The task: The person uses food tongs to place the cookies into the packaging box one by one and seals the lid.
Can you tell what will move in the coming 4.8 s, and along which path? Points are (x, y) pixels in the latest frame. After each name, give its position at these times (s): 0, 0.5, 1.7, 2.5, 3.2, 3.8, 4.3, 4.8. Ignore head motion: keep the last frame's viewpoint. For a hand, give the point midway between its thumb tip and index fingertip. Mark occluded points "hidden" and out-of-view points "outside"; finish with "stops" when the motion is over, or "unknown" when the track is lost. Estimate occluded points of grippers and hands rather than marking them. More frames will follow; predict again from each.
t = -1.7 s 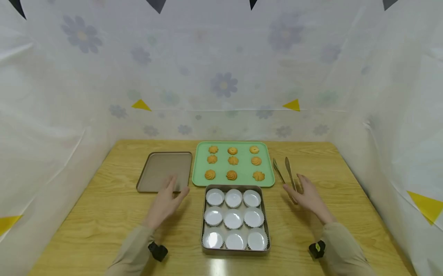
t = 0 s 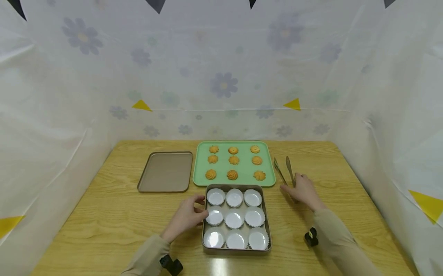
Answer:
metal food tongs: (287, 175) (286, 174) (285, 174) (275, 179) (273, 179) (273, 179) (273, 178) (270, 174)
flower-shaped golden cookie: (260, 176) (260, 176) (260, 176) (260, 176) (260, 175) (260, 174) (260, 172) (256, 167)
right hand: (291, 181) (289, 185) (292, 181) (283, 190) (280, 189) (281, 189) (281, 186) (278, 181)

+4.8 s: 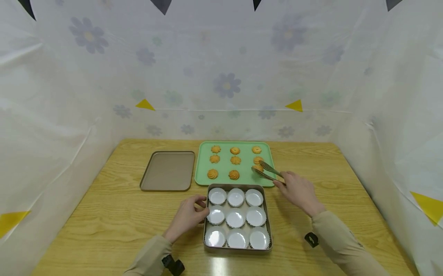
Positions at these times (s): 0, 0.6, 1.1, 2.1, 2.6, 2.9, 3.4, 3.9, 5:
metal food tongs: (272, 174) (261, 175) (247, 182) (236, 194) (235, 194) (235, 194) (235, 193) (254, 183) (273, 169)
flower-shaped golden cookie: (258, 167) (244, 169) (230, 180) (220, 195) (218, 195) (218, 196) (218, 200) stops
right hand: (280, 181) (269, 184) (259, 191) (243, 195) (242, 197) (242, 198) (244, 195) (259, 191) (277, 178)

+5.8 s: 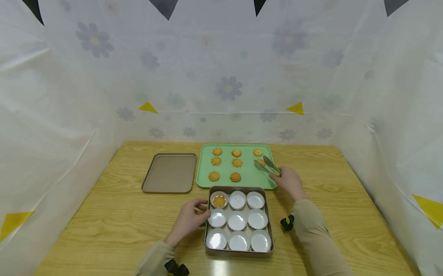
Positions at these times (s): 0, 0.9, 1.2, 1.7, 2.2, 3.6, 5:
metal food tongs: (271, 169) (270, 169) (271, 169) (272, 171) (271, 172) (258, 196) (250, 197)
round swirled golden cookie: (260, 163) (261, 163) (261, 163) (261, 164) (258, 165) (241, 193) (236, 198)
right hand: (275, 176) (273, 175) (273, 176) (276, 181) (275, 180) (265, 204) (262, 205)

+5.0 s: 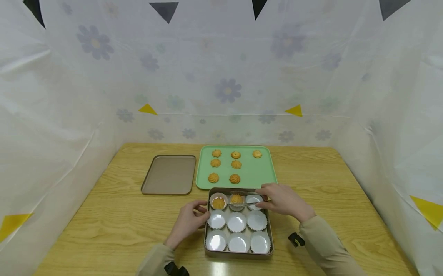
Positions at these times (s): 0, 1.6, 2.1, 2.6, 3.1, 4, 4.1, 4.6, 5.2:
metal food tongs: (250, 198) (254, 193) (260, 183) (269, 176) (273, 171) (268, 160) (267, 160) stops
right hand: (262, 206) (261, 198) (267, 188) (275, 181) (277, 180) (272, 169) (272, 168) (270, 166) (270, 165)

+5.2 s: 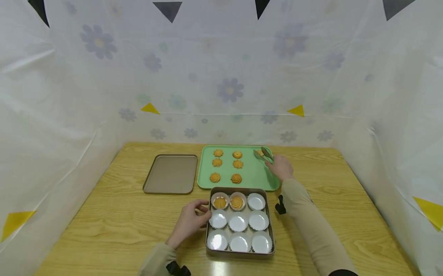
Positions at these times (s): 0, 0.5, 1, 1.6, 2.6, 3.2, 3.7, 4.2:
metal food tongs: (267, 157) (267, 157) (269, 158) (273, 162) (277, 172) (276, 192) (273, 197) (269, 199)
pale round cookie: (260, 153) (261, 153) (261, 154) (262, 155) (259, 167) (259, 190) (258, 196) (256, 200)
right hand: (272, 165) (272, 165) (272, 164) (275, 168) (283, 178) (283, 196) (283, 204) (278, 207)

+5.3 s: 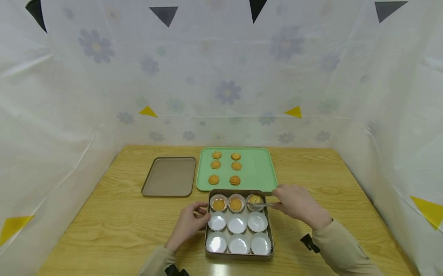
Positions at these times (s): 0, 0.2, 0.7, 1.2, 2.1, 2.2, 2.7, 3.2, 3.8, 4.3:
metal food tongs: (267, 199) (266, 199) (266, 199) (265, 197) (256, 181) (254, 181) (250, 180) (249, 181) (251, 178) (251, 193)
right hand: (277, 207) (276, 207) (276, 207) (273, 205) (259, 187) (257, 187) (253, 184) (254, 188) (256, 184) (259, 202)

